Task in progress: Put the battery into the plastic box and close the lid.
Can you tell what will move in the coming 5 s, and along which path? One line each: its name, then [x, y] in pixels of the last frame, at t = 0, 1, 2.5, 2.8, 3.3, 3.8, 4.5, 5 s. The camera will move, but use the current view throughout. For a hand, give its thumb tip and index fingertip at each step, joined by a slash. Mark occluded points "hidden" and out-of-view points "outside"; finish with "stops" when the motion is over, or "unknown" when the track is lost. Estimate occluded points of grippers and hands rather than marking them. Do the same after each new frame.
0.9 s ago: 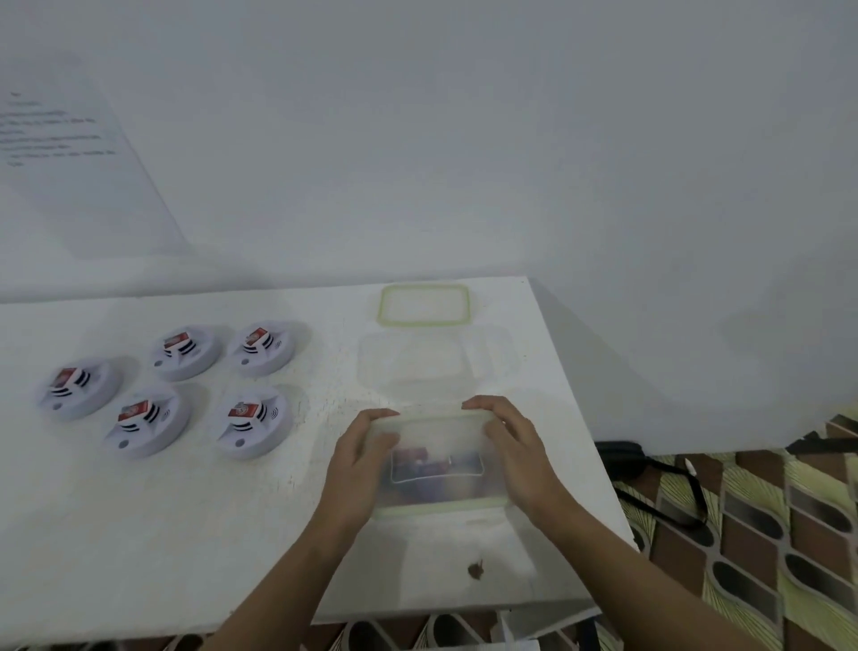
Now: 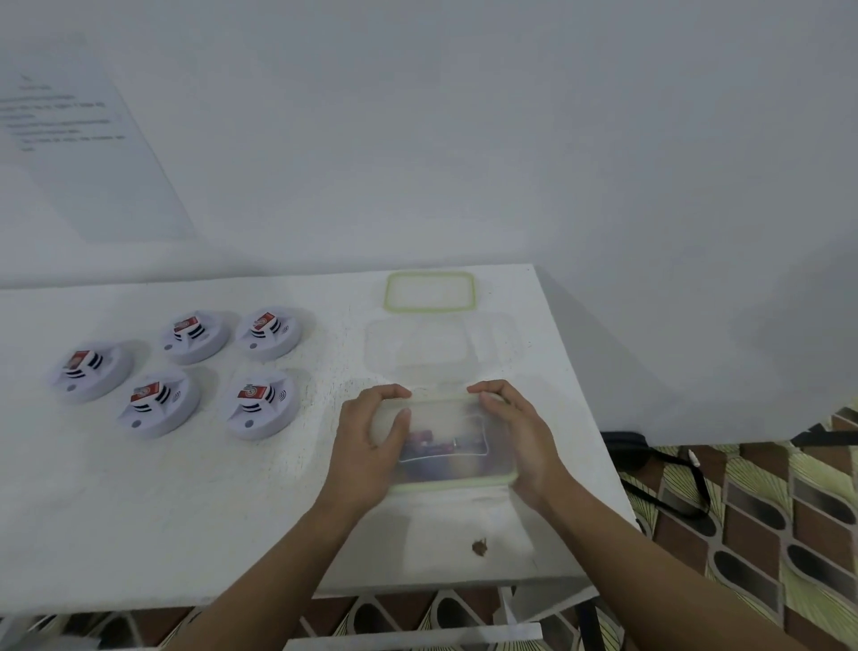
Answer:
small clear lid with green rim: [430, 291] [430, 291] [434, 280] [428, 252] [429, 321] [437, 336] stops
left hand: [405, 406]/[409, 396] [432, 502]/[420, 411] [391, 284]/[391, 271] [376, 263]/[366, 240] [347, 339]/[375, 324] [376, 327]/[373, 304] [409, 326]/[405, 306] [412, 319]/[402, 315]
right hand: [479, 399]/[469, 398] [482, 395]/[473, 400] [473, 290]/[482, 271] [481, 261]/[486, 245] [499, 330]/[491, 323] [502, 314]/[491, 304] [468, 325]/[468, 300] [469, 320]/[465, 302]

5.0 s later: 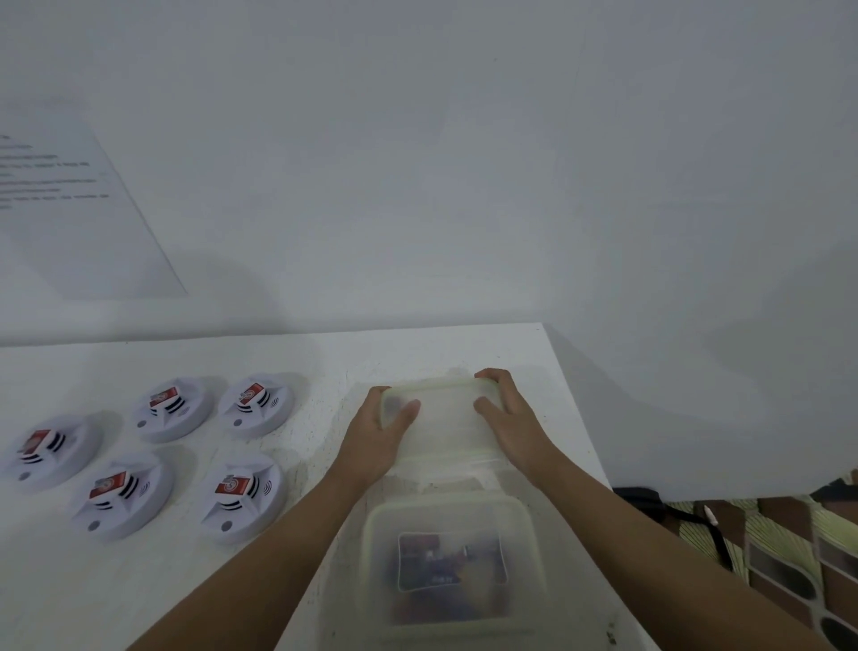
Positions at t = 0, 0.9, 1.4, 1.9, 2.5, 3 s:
large clear lidded plastic box with batteries: [452, 565] [452, 565] [452, 565] [452, 565] [447, 507] [445, 486]
left hand: [416, 397]/[405, 389] [440, 456]/[436, 390] [448, 465]/[431, 382] [402, 526]/[374, 460] [406, 484]/[369, 426] [403, 456]/[372, 409]
right hand: [480, 398]/[475, 376] [479, 393]/[474, 371] [481, 385]/[493, 361] [478, 503]/[509, 439] [468, 475]/[511, 409] [464, 446]/[504, 392]

